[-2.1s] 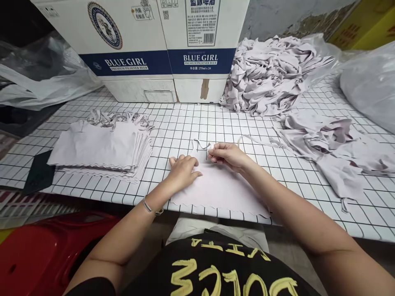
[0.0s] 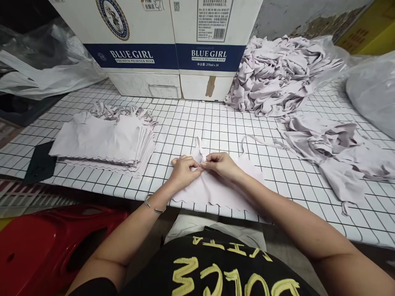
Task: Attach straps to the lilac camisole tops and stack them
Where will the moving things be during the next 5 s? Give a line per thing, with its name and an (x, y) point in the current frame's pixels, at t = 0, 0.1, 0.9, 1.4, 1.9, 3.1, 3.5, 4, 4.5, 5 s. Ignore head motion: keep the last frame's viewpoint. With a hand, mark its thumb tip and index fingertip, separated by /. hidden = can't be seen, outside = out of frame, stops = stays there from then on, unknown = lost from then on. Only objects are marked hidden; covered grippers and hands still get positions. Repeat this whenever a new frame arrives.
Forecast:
lilac camisole top: (218, 186) (218, 186) (219, 186) (218, 183) (218, 183) (223, 186) (227, 192) (226, 188) (226, 187) (223, 185)
left hand: (202, 169)/(199, 172) (202, 169)/(199, 172) (199, 174)/(200, 169) (189, 215)/(200, 194) (245, 220)/(253, 199) (290, 193)/(288, 193) (273, 166)/(288, 169) (253, 148)/(260, 147) (247, 146)/(256, 146) (269, 169)/(264, 174)
right hand: (201, 165)/(208, 166) (200, 166)/(207, 167) (204, 164)/(208, 161) (206, 132)/(208, 129) (254, 152)/(255, 155) (331, 210)/(340, 220) (295, 194)/(281, 188) (289, 216)/(278, 206) (291, 208)/(284, 212) (275, 165)/(271, 164)

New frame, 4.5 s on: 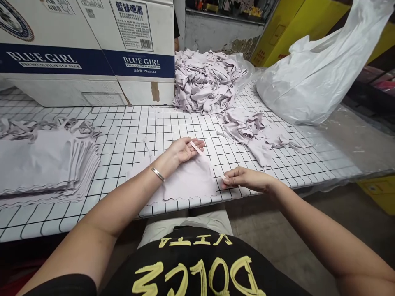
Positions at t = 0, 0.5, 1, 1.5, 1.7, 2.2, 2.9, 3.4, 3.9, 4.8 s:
lilac camisole top: (179, 180) (171, 178) (171, 178) (172, 177) (173, 177) (173, 177) (174, 177) (173, 178) stops
left hand: (193, 140)/(199, 139) (203, 155)/(202, 159) (198, 154)/(200, 158) (196, 155)/(199, 157) (195, 156)/(199, 156) (196, 159)/(198, 163) (195, 158)/(197, 163) (187, 167)/(184, 161) (186, 168)/(185, 169) (188, 166)/(186, 168)
right hand: (223, 180)/(222, 185) (207, 150)/(206, 151) (205, 146)/(203, 148) (205, 150)/(208, 148) (204, 155)/(204, 154) (204, 161)/(197, 157) (203, 155)/(203, 160) (199, 139)/(202, 140) (193, 148)/(197, 149) (185, 161)/(192, 156)

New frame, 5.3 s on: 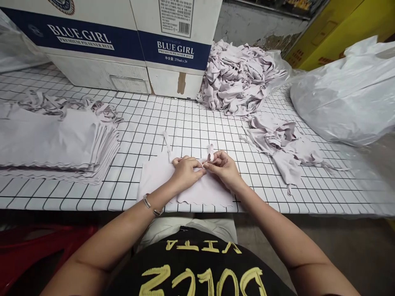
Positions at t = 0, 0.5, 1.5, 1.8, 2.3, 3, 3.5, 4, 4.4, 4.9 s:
right hand: (206, 166)/(215, 162) (206, 165)/(216, 161) (209, 171)/(215, 164) (209, 168)/(215, 159) (208, 163)/(205, 161) (210, 168)/(205, 168) (209, 170)/(204, 170) (208, 170)/(205, 172) (209, 172)/(205, 171) (217, 163)/(216, 165)

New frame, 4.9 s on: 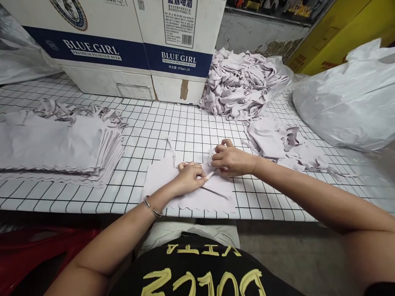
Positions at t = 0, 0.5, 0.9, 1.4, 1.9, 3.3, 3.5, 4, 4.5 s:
lilac camisole top: (189, 187) (189, 186) (190, 187) (192, 189) (192, 192) (11, 44) (8, 105) outside (34, 145)
lilac camisole top: (267, 138) (267, 138) (267, 138) (267, 138) (267, 138) (267, 138) (267, 138) (267, 138) (281, 133)
left hand: (208, 179)/(205, 183) (210, 221)/(215, 198) (209, 232)/(218, 202) (171, 190)/(171, 184) (157, 212)/(160, 194) outside outside unknown
right hand: (219, 168)/(217, 169) (221, 151)/(226, 156) (214, 136)/(217, 136) (229, 148)/(238, 146) (213, 147)/(219, 150) (115, 68)/(116, 60) (88, 114)/(86, 108) (88, 159)/(90, 152) (255, 145)/(262, 140)

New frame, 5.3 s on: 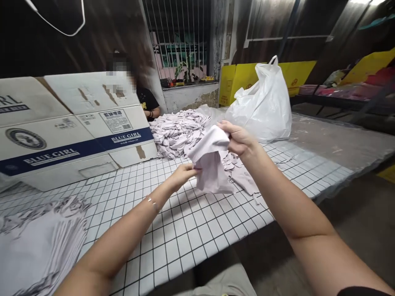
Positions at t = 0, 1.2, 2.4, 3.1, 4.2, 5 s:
lilac camisole top: (211, 160) (177, 212) (162, 208) (160, 241) (151, 252) (146, 251)
left hand: (203, 173)/(203, 170) (172, 220)/(170, 206) (122, 242)/(133, 237) (139, 278)/(136, 276) (108, 273)/(111, 277) (111, 277)/(101, 275)
right hand: (216, 128)/(223, 127) (200, 190)/(201, 182) (212, 196)/(211, 193) (200, 211)/(200, 207) (205, 233)/(204, 227) (197, 224)/(201, 225)

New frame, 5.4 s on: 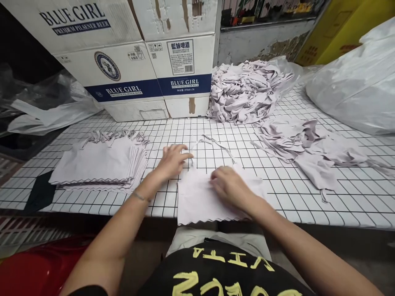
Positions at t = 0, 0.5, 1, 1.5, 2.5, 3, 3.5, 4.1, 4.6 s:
left hand: (185, 163)/(188, 163) (180, 136)/(180, 136) (182, 122)/(180, 121) (198, 163)/(194, 180) (200, 184)/(198, 184) (201, 186)/(200, 189) (204, 186)/(201, 189) (203, 186)/(199, 192) (204, 185)/(202, 190)
right hand: (217, 182)/(216, 182) (192, 199)/(189, 193) (194, 188)/(190, 186) (204, 165)/(197, 169) (203, 169)/(206, 169) (200, 180)/(204, 179) (200, 181)/(203, 181) (200, 183)/(200, 183) (207, 184)/(207, 186)

